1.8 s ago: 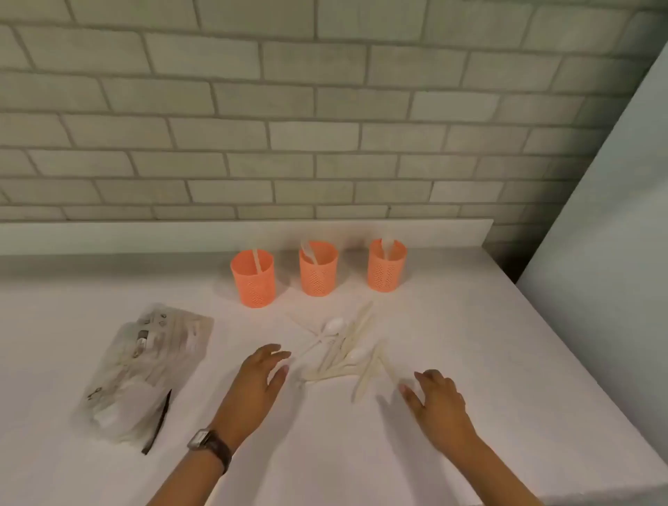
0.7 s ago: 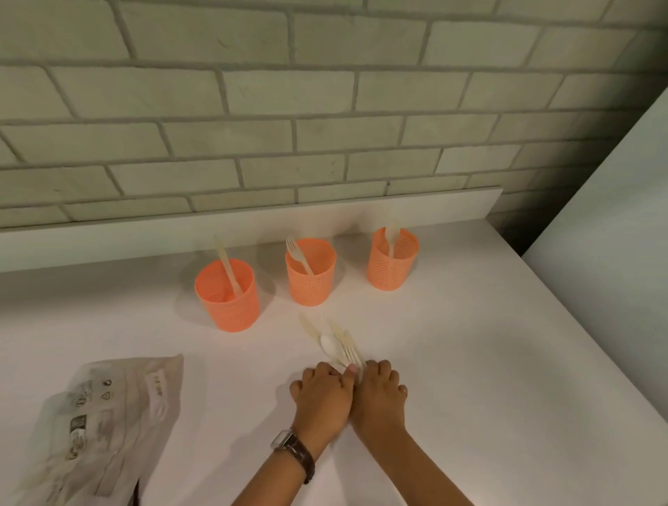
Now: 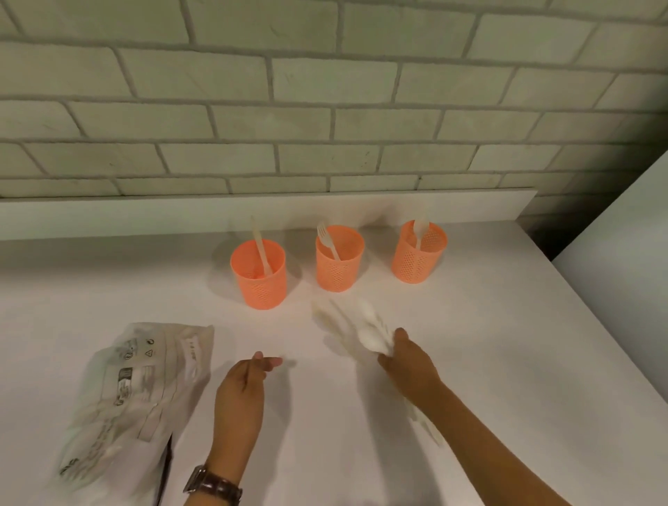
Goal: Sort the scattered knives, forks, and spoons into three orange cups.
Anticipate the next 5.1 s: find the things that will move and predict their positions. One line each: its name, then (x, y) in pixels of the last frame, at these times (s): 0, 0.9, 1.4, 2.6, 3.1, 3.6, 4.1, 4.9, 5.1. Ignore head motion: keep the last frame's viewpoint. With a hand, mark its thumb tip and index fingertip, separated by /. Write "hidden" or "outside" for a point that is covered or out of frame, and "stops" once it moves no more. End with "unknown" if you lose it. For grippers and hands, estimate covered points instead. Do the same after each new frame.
small bunch of white plastic cutlery: (376, 336) (511, 358) (549, 363) (516, 336) (450, 326) (433, 327) (421, 330) (464, 320) (456, 311)
pair of white plastic knives: hidden (347, 347) (414, 385) (373, 334) (239, 224) (265, 253) (265, 253) hidden hidden
white plastic knife: hidden (423, 396) (449, 389) (387, 339) (245, 227) (265, 251) hidden hidden hidden
white plastic knife: hidden (496, 316) (527, 323) (492, 301) (434, 288) (416, 285) (389, 291) (245, 221) (256, 246)
left hand: (256, 354)/(282, 360) (331, 362)/(327, 362) (432, 402)/(427, 412) (386, 367)/(398, 365) (254, 236)/(265, 228) (258, 262)/(232, 243) (381, 315)/(385, 314) (252, 215)/(251, 222) (261, 247)/(248, 245)
right hand: (381, 352)/(391, 343) (485, 351)/(502, 368) (521, 360)/(526, 369) (491, 338)/(490, 333) (420, 333)/(435, 339) (398, 335)/(414, 338) (386, 351)/(392, 350) (434, 319)/(434, 332) (425, 310)/(424, 326)

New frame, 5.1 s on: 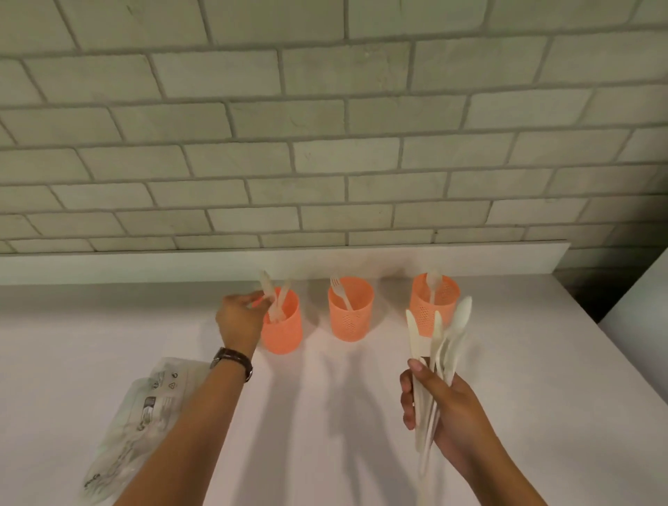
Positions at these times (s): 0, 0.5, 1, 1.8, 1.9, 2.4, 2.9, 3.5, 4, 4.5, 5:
small bunch of white plastic cutlery: (436, 365) (421, 362) (427, 366) (444, 360) (452, 359) (430, 371) (425, 358) (421, 368) (435, 360) (427, 362) (403, 361)
pair of white plastic knives: hidden (402, 354) (374, 358) (378, 392) (356, 379) (259, 265) (280, 294) hidden hidden hidden hidden
white plastic knife: hidden hidden hidden hidden hidden (415, 356) (407, 347) (363, 340) (260, 271) hidden hidden
left hand: (274, 295)/(265, 293) (399, 388)/(397, 389) (375, 377)/(381, 384) (357, 417)/(380, 416) (339, 405)/(362, 410) (267, 276)/(267, 265) (315, 316)/(318, 310) (369, 359)/(373, 354) (263, 275)/(260, 276) (388, 366)/(383, 362) (407, 384)/(410, 393)
right hand: (408, 362)/(407, 379) (395, 354)/(379, 352) (401, 347)/(380, 344) (418, 338)/(408, 336) (428, 339)/(419, 338) (390, 389)/(380, 386) (388, 369)/(372, 367) (372, 396)/(354, 389) (398, 375)/(406, 402) (382, 399)/(413, 392) (377, 405)/(380, 389)

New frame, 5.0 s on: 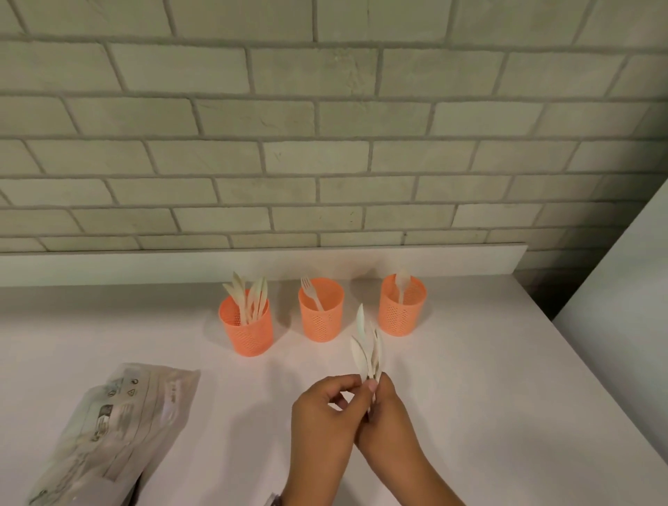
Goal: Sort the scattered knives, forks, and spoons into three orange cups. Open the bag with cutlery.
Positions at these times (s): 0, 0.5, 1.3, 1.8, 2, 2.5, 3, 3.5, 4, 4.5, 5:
translucent zip bag: (113, 433) (113, 433) (113, 433) (113, 433) (113, 433) (113, 433) (113, 433) (113, 433) (113, 433) (113, 433) (146, 454)
small bunch of white plastic cutlery: (368, 360) (409, 368) (492, 365) (444, 358) (405, 366) hidden hidden hidden hidden hidden hidden
pair of white plastic spoons: hidden (352, 324) (409, 280) (413, 288) (413, 288) (413, 288) hidden hidden hidden hidden hidden
white plastic fork: hidden (406, 374) (482, 371) (436, 364) (398, 371) (297, 345) (315, 293) stops
white plastic spoon: hidden hidden (499, 366) (452, 359) (411, 366) (359, 321) (407, 293) (404, 285) hidden hidden hidden
left hand: (371, 383)/(374, 391) (352, 332)/(361, 349) (406, 285)/(405, 284) (423, 354)/(426, 355) (401, 369)/(403, 368) (292, 343)/(295, 339) (316, 285)/(309, 285) (300, 316)/(303, 316) (170, 426)/(177, 422) outside outside
right hand: (342, 404)/(346, 388) (406, 371)/(394, 392) (491, 371)/(472, 379) (443, 366)/(427, 370) (402, 375)/(390, 382) (352, 325)/(355, 329) (400, 292)/(402, 298) (407, 285)/(411, 283) (320, 401)/(319, 408) (152, 445)/(149, 461) (93, 426)/(134, 390)

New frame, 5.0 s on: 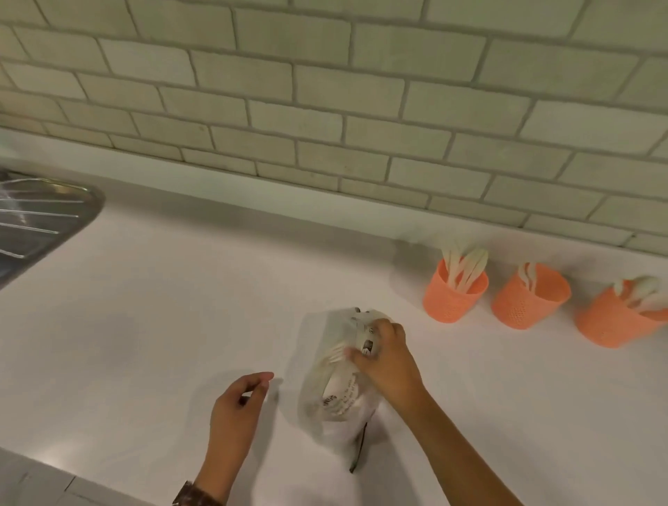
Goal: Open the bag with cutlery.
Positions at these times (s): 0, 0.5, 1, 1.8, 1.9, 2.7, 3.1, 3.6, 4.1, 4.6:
translucent zip bag: (347, 381) (401, 414) (416, 421) (427, 407) (426, 404) (437, 381) (436, 382) (425, 378) (415, 403) (360, 367)
left hand: (264, 383)/(275, 375) (378, 373)/(382, 375) (443, 362)/(451, 355) (396, 356)/(403, 346) (392, 354)/(403, 346) (335, 330)/(390, 310) (344, 326)/(375, 326) (334, 350)/(374, 276) (371, 435)/(410, 338) (275, 344)/(306, 332)
right hand: (345, 349)/(367, 327) (458, 427)/(457, 428) (468, 351)/(470, 306) (404, 346)/(398, 336) (416, 339)/(414, 336) (516, 339)/(515, 334) (527, 343)/(537, 341) (492, 354)/(523, 358) (519, 355)/(512, 373) (600, 350)/(595, 383)

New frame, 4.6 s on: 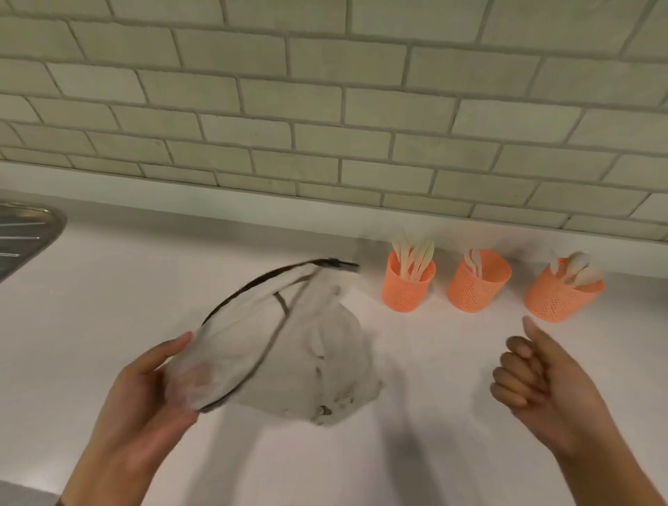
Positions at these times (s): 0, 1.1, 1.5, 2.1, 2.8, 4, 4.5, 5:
translucent zip bag: (287, 349) (317, 402) (324, 355) (312, 368) (311, 374) (315, 375) (311, 344) (321, 370)
left hand: (203, 333)/(234, 321) (246, 388)/(260, 380) (284, 303)/(277, 270) (261, 356)/(264, 345) (260, 368)/(245, 333) (255, 362)/(239, 366) (258, 365)/(264, 297) (282, 404)/(275, 335)
right hand: (505, 316)/(497, 345) (410, 372)/(375, 346) (370, 334)/(389, 310) (368, 382)/(356, 362) (371, 371)/(387, 349) (387, 365)/(380, 359) (368, 352)/(338, 285) (354, 364)/(337, 316)

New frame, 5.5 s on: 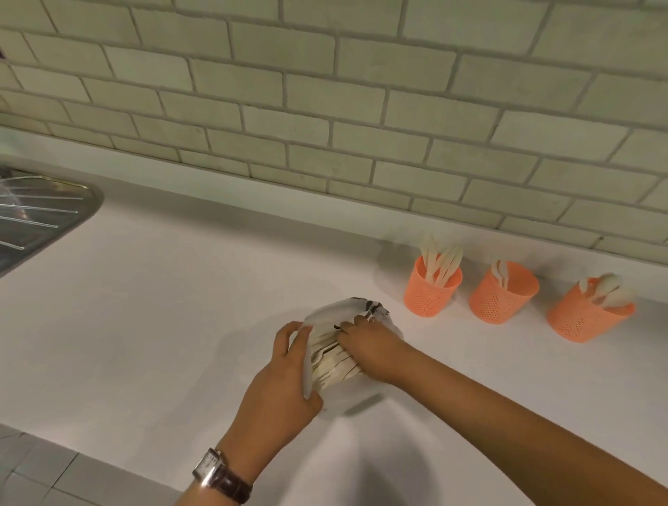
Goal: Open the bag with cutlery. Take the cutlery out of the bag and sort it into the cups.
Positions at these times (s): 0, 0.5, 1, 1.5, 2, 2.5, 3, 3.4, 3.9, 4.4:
translucent zip bag: (342, 357) (341, 357) (339, 363) (319, 349) stops
large bunch of white plastic cutlery: (334, 363) (336, 362) (326, 367) (331, 327) (422, 227) (461, 271) (625, 374) outside outside outside
few white plastic forks: hidden hidden hidden hidden hidden hidden hidden outside outside (542, 278)
left hand: (321, 390)/(313, 322) (322, 386)/(314, 319) (317, 386)/(314, 318) (293, 365)/(282, 301) (274, 272)/(298, 267) (395, 298)/(411, 288) (542, 373)/(547, 364) outside outside (536, 270)/(527, 270)
right hand: (361, 349)/(338, 328) (353, 361)/(334, 343) (334, 378)/(328, 354) (342, 332)/(332, 322) (381, 243)/(376, 243) (390, 294)/(394, 289) (535, 379)/(521, 395) outside/(647, 438) outside outside

